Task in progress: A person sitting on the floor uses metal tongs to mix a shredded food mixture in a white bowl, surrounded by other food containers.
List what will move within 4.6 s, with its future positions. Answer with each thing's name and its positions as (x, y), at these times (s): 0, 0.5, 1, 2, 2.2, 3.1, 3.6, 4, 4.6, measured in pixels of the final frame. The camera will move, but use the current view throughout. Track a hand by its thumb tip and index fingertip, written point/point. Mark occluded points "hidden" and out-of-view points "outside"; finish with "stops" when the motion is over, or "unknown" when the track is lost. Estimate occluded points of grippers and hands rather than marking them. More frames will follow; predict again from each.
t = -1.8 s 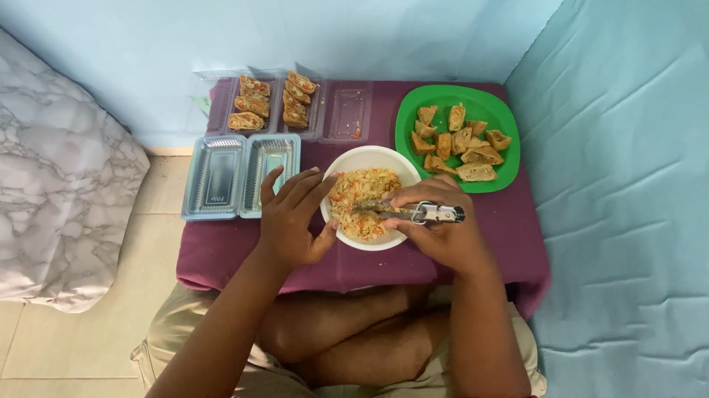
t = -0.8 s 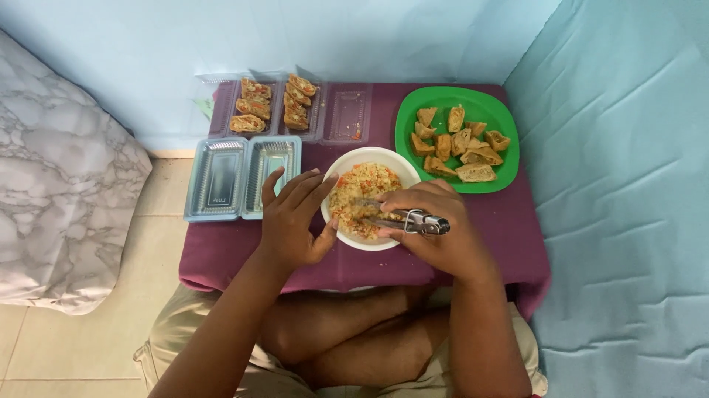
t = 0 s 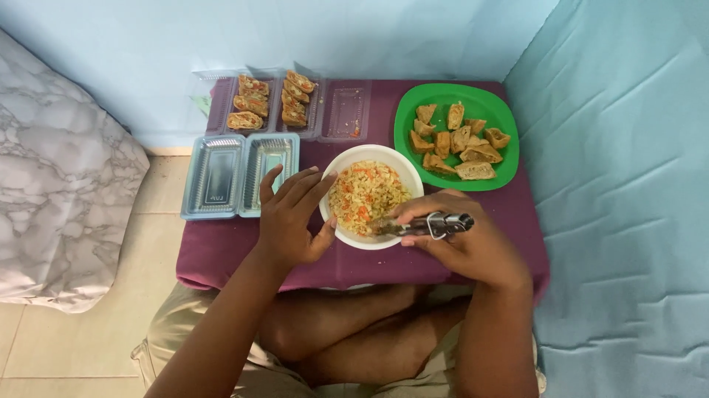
metal tongs: (423, 226) (428, 211) (424, 214) (416, 214) (419, 213) (423, 210) (426, 210) (416, 212) (417, 220)
right hand: (400, 238)/(401, 222) (412, 224)/(409, 203) (412, 212)/(400, 200) (399, 213)/(396, 202) (398, 212)/(391, 203) (401, 214)/(401, 203) (401, 216)/(406, 201) (390, 215)/(395, 204) (388, 223)/(401, 212)

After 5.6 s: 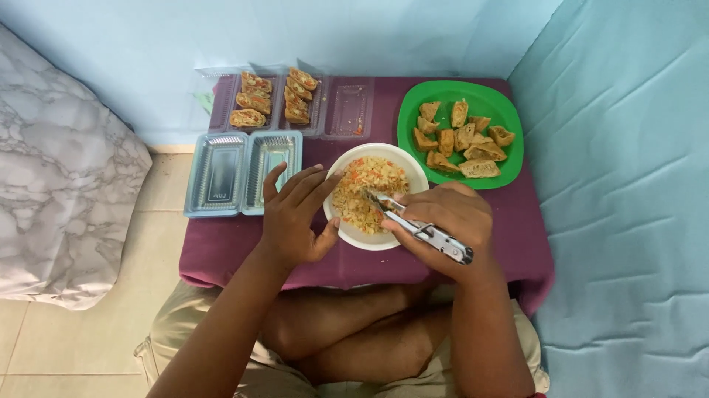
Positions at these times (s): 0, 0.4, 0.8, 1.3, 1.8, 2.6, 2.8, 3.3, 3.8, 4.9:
metal tongs: (417, 227) (405, 222) (398, 225) (411, 221) (415, 225) (420, 216) (439, 237) (434, 238) (426, 233) (420, 215)
right hand: (388, 221)/(403, 221) (380, 218)/(397, 217) (372, 218)/(384, 216) (385, 222)/(396, 216) (394, 231)/(398, 223) (397, 219)/(401, 213) (410, 245)/(419, 236) (412, 245)/(416, 237) (407, 241)/(409, 230) (392, 219)/(399, 213)

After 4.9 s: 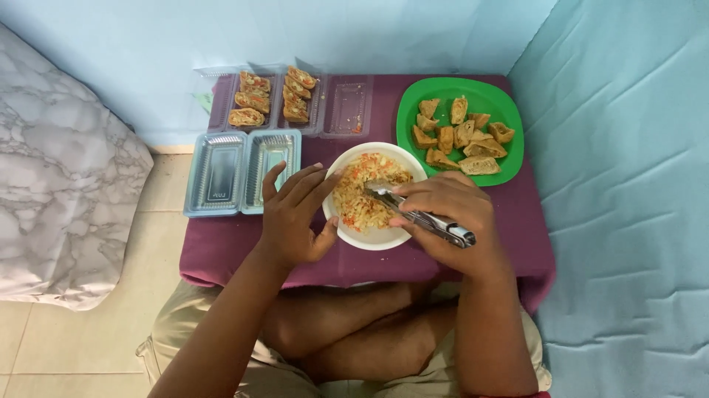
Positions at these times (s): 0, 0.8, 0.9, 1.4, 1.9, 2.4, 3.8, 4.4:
metal tongs: (420, 214) (410, 215) (418, 223) (418, 242) (418, 228) (421, 206) (444, 228) (435, 226)
right hand: (392, 219)/(399, 212) (382, 215)/(384, 207) (392, 227)/(395, 218) (395, 248)/(396, 237) (393, 233)/(398, 222) (391, 208)/(403, 200) (411, 238)/(419, 220) (413, 230)/(417, 218)

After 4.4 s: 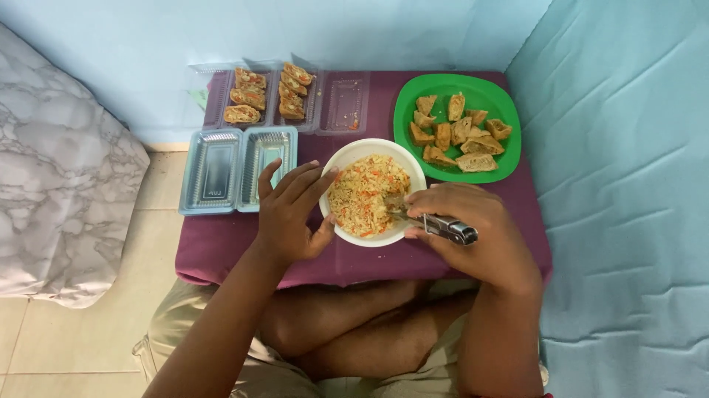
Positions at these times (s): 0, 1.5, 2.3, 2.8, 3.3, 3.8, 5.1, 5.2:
metal tongs: (433, 222) (418, 238) (412, 236) (410, 229) (409, 216) (409, 212) (398, 216) (419, 220)
right hand: (411, 226)/(415, 214) (391, 246)/(402, 231) (387, 240)/(390, 231) (385, 237)/(393, 220) (386, 218)/(389, 208) (385, 218)/(387, 205) (376, 223)/(375, 213) (386, 228)/(394, 208)

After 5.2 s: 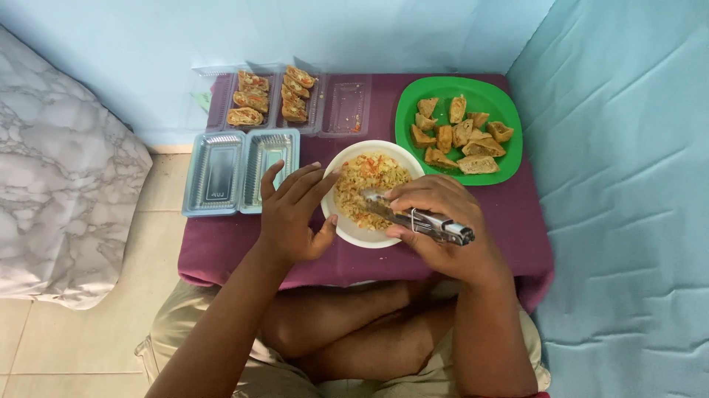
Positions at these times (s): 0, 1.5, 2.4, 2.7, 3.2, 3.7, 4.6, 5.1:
metal tongs: (419, 220) (425, 222) (409, 223) (414, 222) (404, 223) (424, 216) (402, 210) (415, 204)
right hand: (386, 228)/(394, 208) (394, 228)/(402, 214) (386, 230)/(393, 217) (385, 232)/(393, 218) (381, 233)/(387, 220) (395, 225)/(403, 211) (372, 209)/(383, 201) (387, 202)/(399, 196)

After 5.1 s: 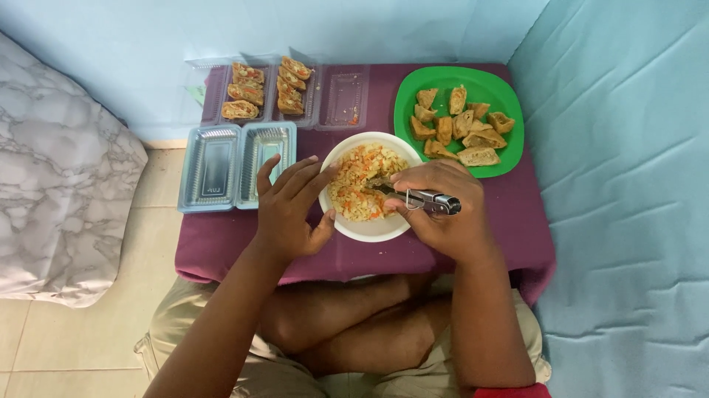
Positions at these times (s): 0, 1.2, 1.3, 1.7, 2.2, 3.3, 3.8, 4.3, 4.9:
metal tongs: (415, 197) (397, 216) (401, 216) (409, 204) (399, 222) (411, 215) (422, 203) (410, 213) (439, 208)
right hand: (386, 195)/(399, 188) (372, 212)/(374, 208) (374, 217)/(378, 212) (384, 199)/(390, 194) (377, 220)/(378, 218) (391, 223)/(395, 217) (399, 206)/(405, 199) (390, 216)/(391, 210) (412, 214)/(421, 199)

